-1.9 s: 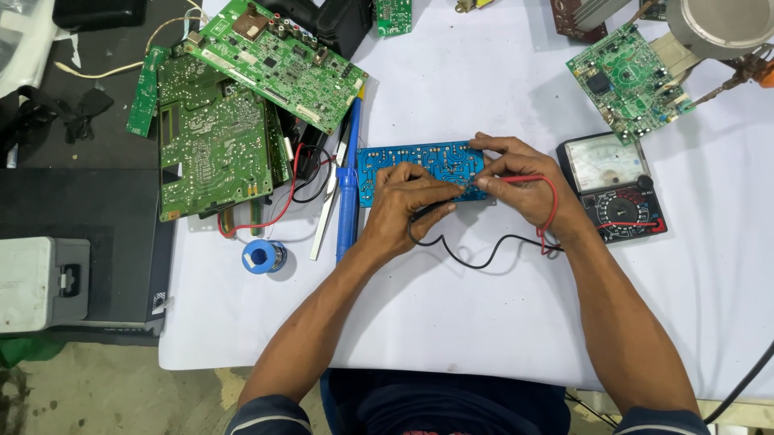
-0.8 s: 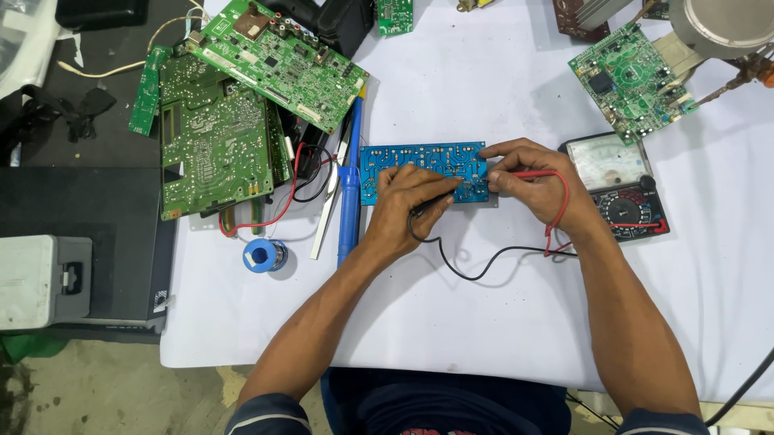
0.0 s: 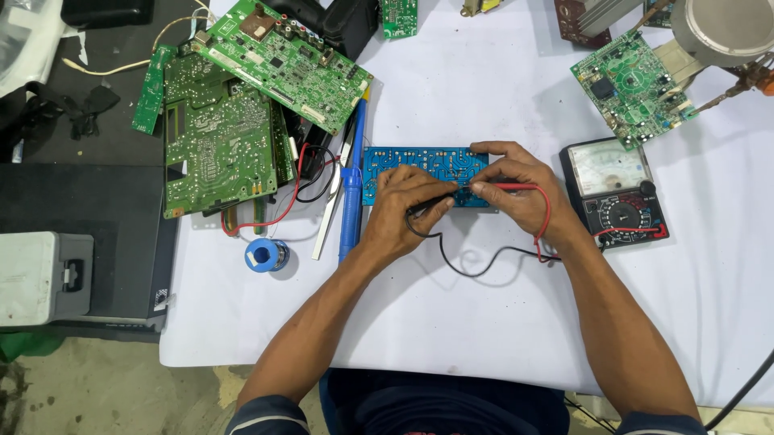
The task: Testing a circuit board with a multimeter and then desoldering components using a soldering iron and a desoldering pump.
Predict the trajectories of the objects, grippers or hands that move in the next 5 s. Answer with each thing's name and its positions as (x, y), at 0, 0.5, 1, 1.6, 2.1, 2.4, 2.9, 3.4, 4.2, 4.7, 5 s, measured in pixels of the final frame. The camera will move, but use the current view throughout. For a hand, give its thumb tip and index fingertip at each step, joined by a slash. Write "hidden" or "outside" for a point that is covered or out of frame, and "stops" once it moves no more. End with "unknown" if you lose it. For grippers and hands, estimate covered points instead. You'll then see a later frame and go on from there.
blue circuit board: (427, 176) (426, 177) (426, 176) (428, 176) (430, 180) (433, 181) (434, 182) (437, 182) (441, 184) (448, 187) (449, 185)
red multimeter probe: (502, 186) (499, 189) (495, 192) (496, 185) (485, 192) (482, 194) (479, 195) (484, 191) (487, 199) stops
black multimeter probe: (429, 202) (430, 201) (415, 196) (400, 188) (401, 191) (401, 191) (404, 202) (399, 192) (401, 196) (405, 197) (407, 196)
left hand: (454, 202)/(458, 190) (454, 200)/(456, 191) (441, 194)/(444, 187) (425, 186)/(427, 178) (427, 196)/(431, 186) (426, 194)/(430, 185) (429, 207)/(432, 196) (428, 197)/(432, 187) (429, 202)/(433, 194) stops
right hand: (472, 190)/(473, 187) (467, 193)/(468, 186) (464, 197)/(465, 192) (467, 188)/(465, 180) (457, 194)/(456, 187) (455, 197)/(454, 191) (452, 200)/(452, 194) (457, 194)/(455, 186) (457, 197)/(460, 197) (456, 200)/(464, 201) (457, 193)/(466, 197)

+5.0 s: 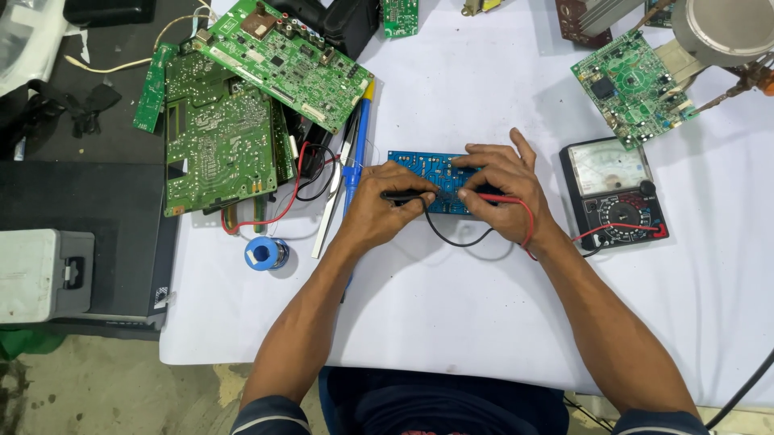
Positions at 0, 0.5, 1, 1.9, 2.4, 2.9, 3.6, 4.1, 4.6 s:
blue circuit board: (449, 184) (448, 183) (449, 185) (450, 186) (450, 187) (461, 183) stops

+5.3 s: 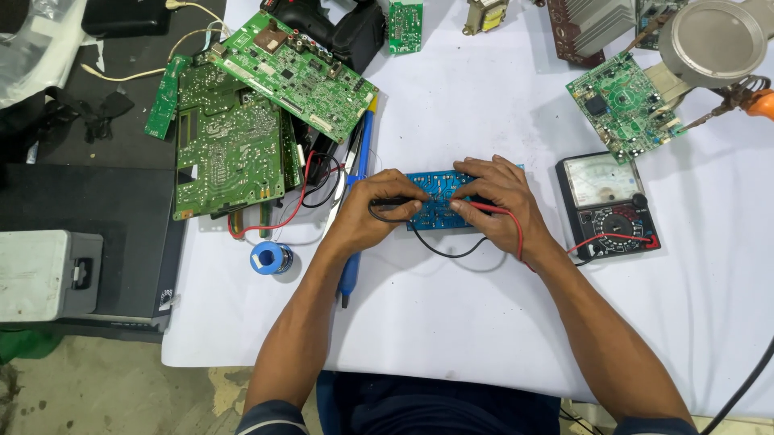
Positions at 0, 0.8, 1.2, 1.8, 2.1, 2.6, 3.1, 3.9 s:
left hand: (422, 206)/(428, 197) (423, 206)/(428, 196) (425, 212)/(429, 203) (428, 226)/(431, 218) (422, 207)/(421, 203) (419, 209)/(422, 195) (420, 208)/(425, 197) (426, 213)/(429, 202)

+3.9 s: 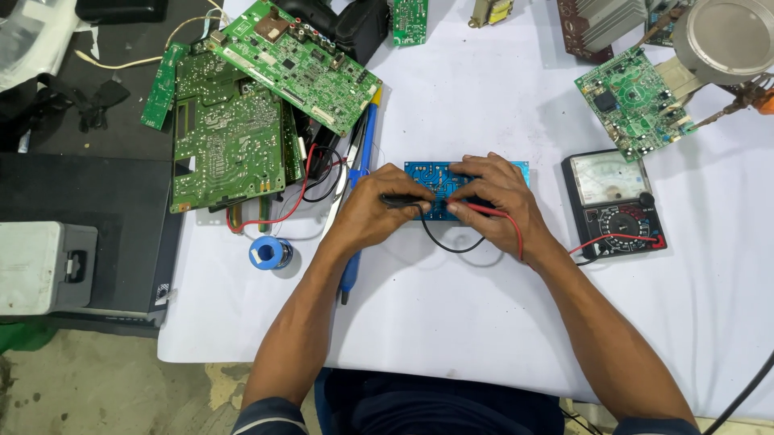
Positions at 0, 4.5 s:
black multimeter probe: (404, 199) (383, 202)
right hand: (448, 209)/(453, 201) (450, 192)/(451, 184)

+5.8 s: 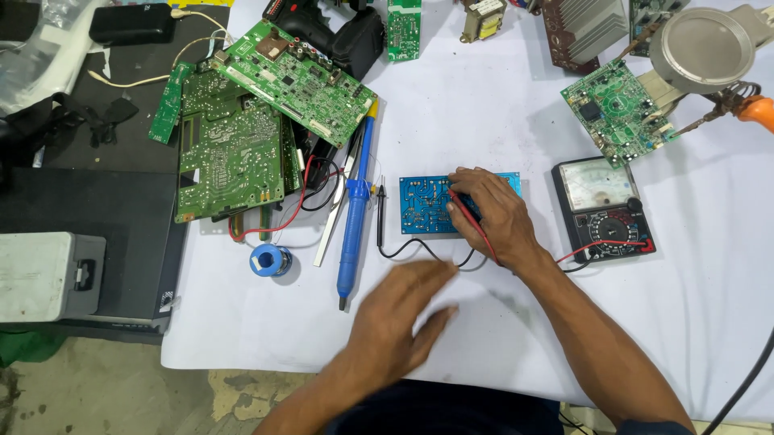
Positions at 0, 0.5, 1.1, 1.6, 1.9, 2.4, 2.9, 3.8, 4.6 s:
blue circuit board: (460, 203) (461, 204) (460, 206) (474, 205) (475, 199) (469, 181) (463, 175) stops
red multimeter probe: (463, 209) (470, 208) (487, 208) (496, 193) (508, 204) (492, 209) (501, 208) (501, 204) (516, 195)
black multimeter probe: (380, 214) (373, 205) (381, 221) (410, 197) (401, 201) (411, 216) (412, 214) (407, 218) (419, 223)
left hand: (454, 308)/(456, 271) (374, 268)/(385, 237) (380, 225)/(390, 223) (416, 198)/(425, 192) (418, 195)/(426, 182) (430, 217)/(432, 201) (430, 211)/(434, 199) (424, 211)/(428, 200) (417, 224)/(423, 192)
right hand: (450, 202)/(453, 191) (450, 201)/(457, 195) (458, 194)/(465, 189) (474, 174)/(482, 167) (478, 184)/(482, 182) (461, 197)/(462, 194) (468, 199)/(472, 200) (470, 193)/(473, 192) (495, 175)/(500, 166)

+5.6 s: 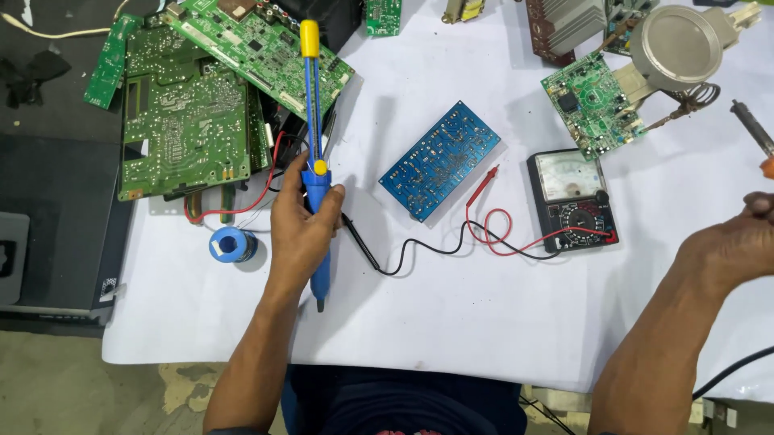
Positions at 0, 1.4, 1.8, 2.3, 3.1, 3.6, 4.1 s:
blue desoldering pump with yellow cap: (317, 184) (419, 228) (485, 190) (419, 244) (445, 275) (389, 88) (402, 84)
orange-handled soldering iron: hidden (454, 225) (538, 186) (678, 195) (551, 175) (491, 192) (493, 190)
left hand: (342, 194)/(314, 156) (392, 224)/(377, 180) (299, 209)/(293, 160) (434, 266)/(420, 261) (459, 293)/(436, 275) (393, 94)/(395, 48) (390, 91)/(406, 54)

